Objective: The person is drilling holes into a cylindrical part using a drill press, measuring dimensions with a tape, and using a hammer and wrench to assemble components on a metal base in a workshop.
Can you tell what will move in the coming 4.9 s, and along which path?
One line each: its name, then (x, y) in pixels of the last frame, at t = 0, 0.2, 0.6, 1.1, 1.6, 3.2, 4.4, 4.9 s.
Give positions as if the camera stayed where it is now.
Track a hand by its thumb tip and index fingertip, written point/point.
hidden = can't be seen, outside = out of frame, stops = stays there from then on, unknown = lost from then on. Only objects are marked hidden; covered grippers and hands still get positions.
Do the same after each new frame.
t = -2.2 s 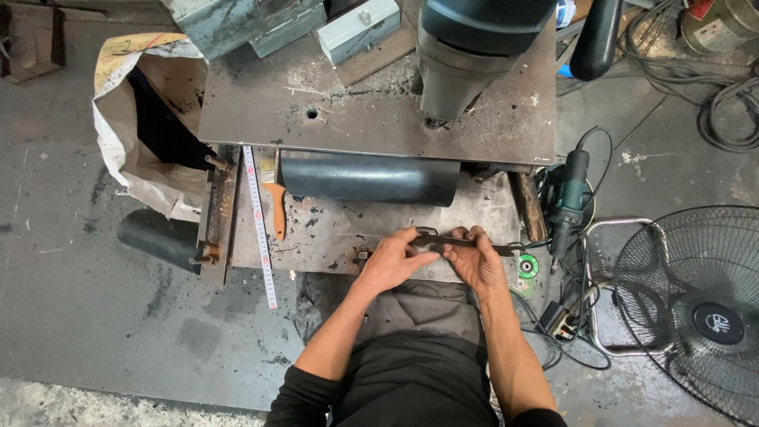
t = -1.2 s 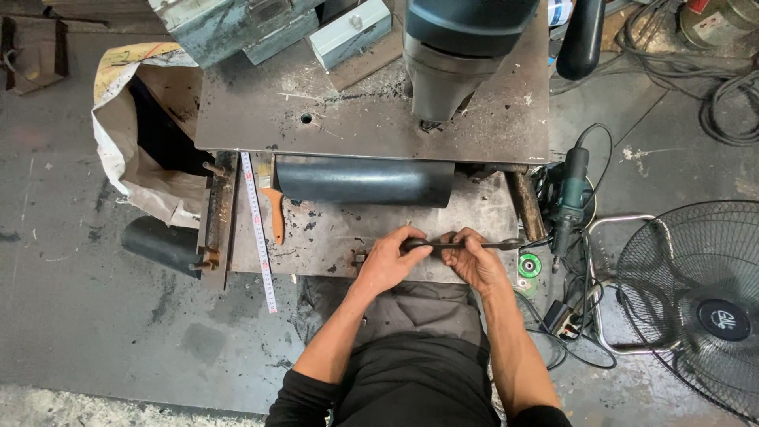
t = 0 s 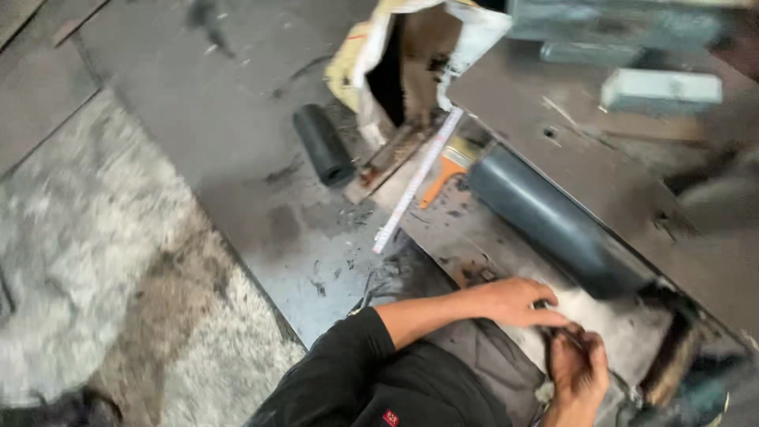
steel open-end wrench: (572, 337) (576, 334) (566, 329) (518, 230) (501, 113) (555, 129) stops
wooden-handled hammer: (671, 356) (671, 356) (671, 356) (671, 356) (744, 364) outside stops
left hand: (561, 323)/(552, 302) (554, 316)/(545, 292) (549, 319)/(561, 289) (479, 227)/(477, 237) (477, 133)/(468, 124) (625, 175)/(627, 158) (605, 174)/(606, 168) (619, 240)/(612, 235)
right hand: (599, 347)/(585, 338) (588, 336)/(579, 323) (590, 334)/(578, 321) (665, 346)/(718, 358) (699, 407)/(733, 421) outside outside outside

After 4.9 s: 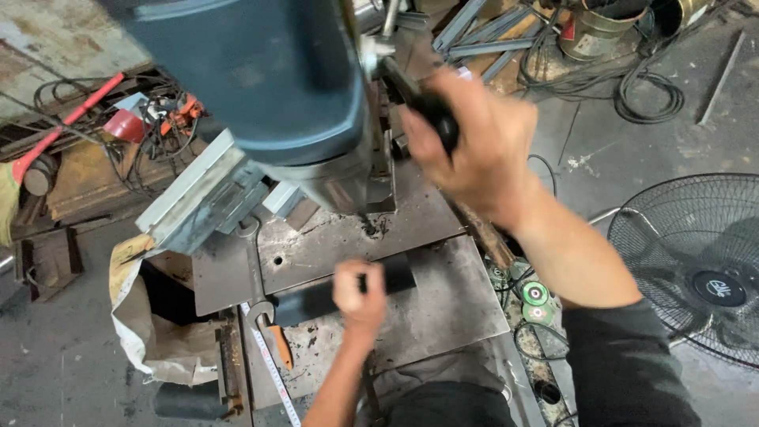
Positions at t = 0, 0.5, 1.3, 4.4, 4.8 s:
black rounded rubber block with drilled holes: (332, 294) (332, 294) (332, 294) (366, 243) (351, 245)
drill press feed handle with black grips: (397, 71) (374, 80) (352, 90) hidden (454, 94)
left hand: (377, 263)/(370, 267) (470, 203)/(451, 185) (435, 166)/(423, 145) unknown
right hand: (413, 102)/(430, 75) outside/(395, 22) (406, 108)/(391, 136) (403, 234)/(407, 218) (402, 260)/(409, 244)

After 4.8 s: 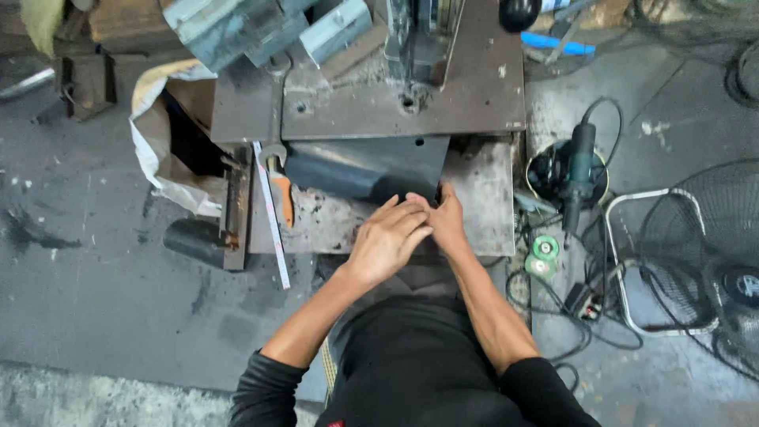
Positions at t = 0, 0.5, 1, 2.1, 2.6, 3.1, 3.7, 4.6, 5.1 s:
black rounded rubber block with drilled holes: (368, 168) (408, 206) (451, 225) (466, 219) (453, 215) (441, 211) (465, 242) stops
rusty steel jig with pins and handle: (235, 208) (235, 208) (235, 208) (191, 212) (179, 256) (187, 245) (502, 200) (512, 177) (514, 199)
left hand: (429, 226)/(427, 207) (478, 259)/(483, 211) (389, 206)/(372, 179) (176, 225)/(174, 227) (157, 257)/(164, 259) (172, 255)/(168, 246) (480, 178)/(462, 136) (496, 153)/(464, 126) (488, 186)/(463, 166)
right hand: (415, 198)/(426, 186) (464, 268)/(475, 247) (512, 243)/(544, 211) (543, 211)/(563, 193) unknown

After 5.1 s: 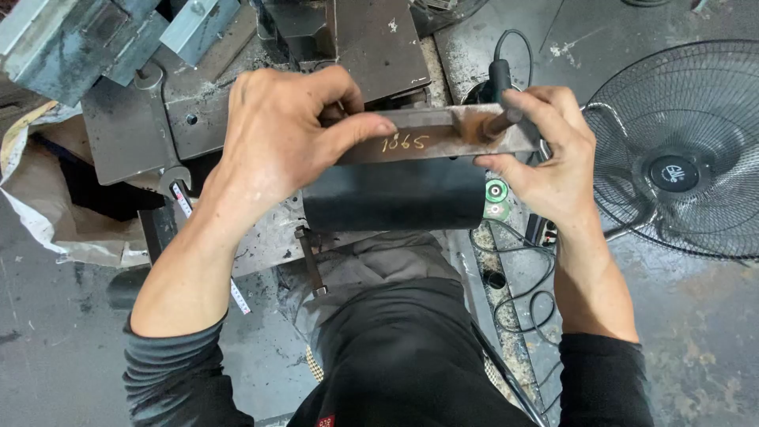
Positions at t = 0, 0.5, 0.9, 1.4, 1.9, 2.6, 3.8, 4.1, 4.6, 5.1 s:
black rounded rubber block with drilled holes: (394, 196) (394, 196) (394, 196) (411, 243) (410, 208) (415, 192) (405, 208) (409, 219) (448, 213) (418, 216)
rusty steel jig with pins and handle: (415, 135) (409, 133) (410, 152) (410, 217) (414, 262) (422, 228) (410, 273) (413, 282) hidden hidden
left hand: (384, 126)/(353, 111) (392, 121)/(361, 115) (400, 144)/(369, 135) (362, 196)/(362, 196) (324, 229)/(312, 201) (336, 195)/(330, 189) (305, 236)/(308, 202) (315, 212)/(317, 198) (359, 236)/(340, 194) (306, 277)/(277, 229)
right hand: (474, 161)/(508, 94) (473, 161)/(489, 109) (478, 157)/(485, 120) (515, 170)/(497, 155) (515, 201)/(491, 190) (488, 197)/(506, 179) (526, 215)/(510, 200) (507, 216)/(496, 211) (567, 225)/(544, 201) (568, 252)/(554, 213)

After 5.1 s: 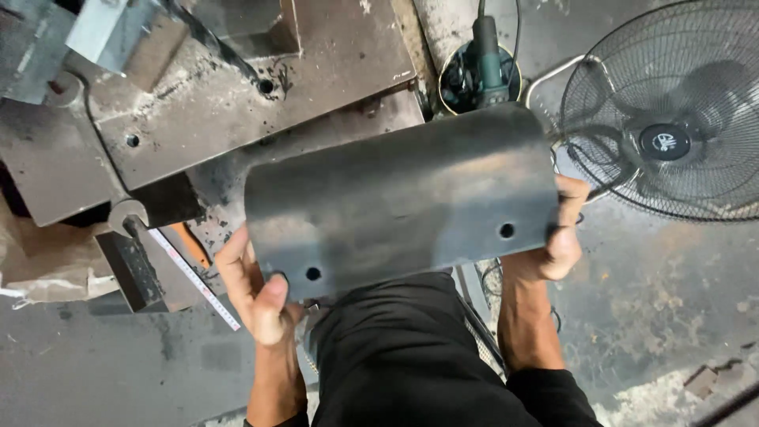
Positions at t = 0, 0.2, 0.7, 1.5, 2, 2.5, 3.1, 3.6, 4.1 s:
black rounded rubber block with drilled holes: (401, 202) (389, 200) (382, 203) (391, 184) (408, 204) (408, 207) (413, 213) (406, 200) (428, 205)
left hand: (283, 280)/(245, 228) (283, 271)/(247, 222) (276, 226)/(246, 185) (273, 199)/(247, 162) (285, 217)/(254, 171) (290, 228)/(258, 180) (278, 224)/(254, 180) (273, 211)/(251, 173) (329, 178)/(317, 164)
right hand: (564, 231)/(549, 187) (524, 222)/(531, 178) (504, 229)/(513, 168) (521, 206)/(524, 148) (531, 234)/(542, 168) (529, 235)/(538, 176) (527, 245)/(538, 187) (531, 230)/(547, 158) (549, 149)/(516, 136)

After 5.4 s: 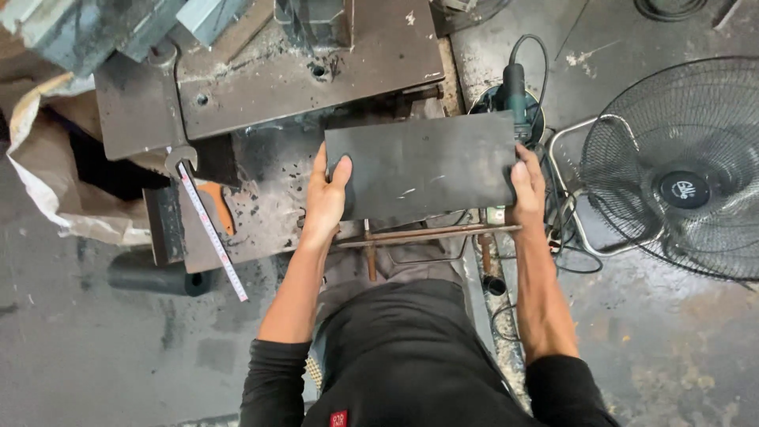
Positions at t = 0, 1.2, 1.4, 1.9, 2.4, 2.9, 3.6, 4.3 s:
black rounded rubber block with drilled holes: (422, 166) (403, 222) (432, 225) (449, 196) (450, 195) (442, 190) (429, 133) (418, 122)
rusty steel jig with pins and handle: (427, 235) (425, 182) (465, 174) (484, 155) (484, 158) (493, 184) (455, 197) (455, 205)
left hand: (347, 161)/(331, 140) (333, 147)/(335, 141) (379, 158)/(369, 141) (431, 174)/(388, 129) (431, 180)/(391, 137) (452, 161)/(424, 105) (456, 173)/(460, 125) (453, 154)/(461, 93)
right hand: (524, 168)/(514, 148) (469, 250)/(499, 228) (505, 257)/(514, 254) (536, 231)/(518, 227) (534, 229)/(517, 229) (479, 246)/(481, 248) (466, 190)/(454, 195) (475, 208)/(480, 240)

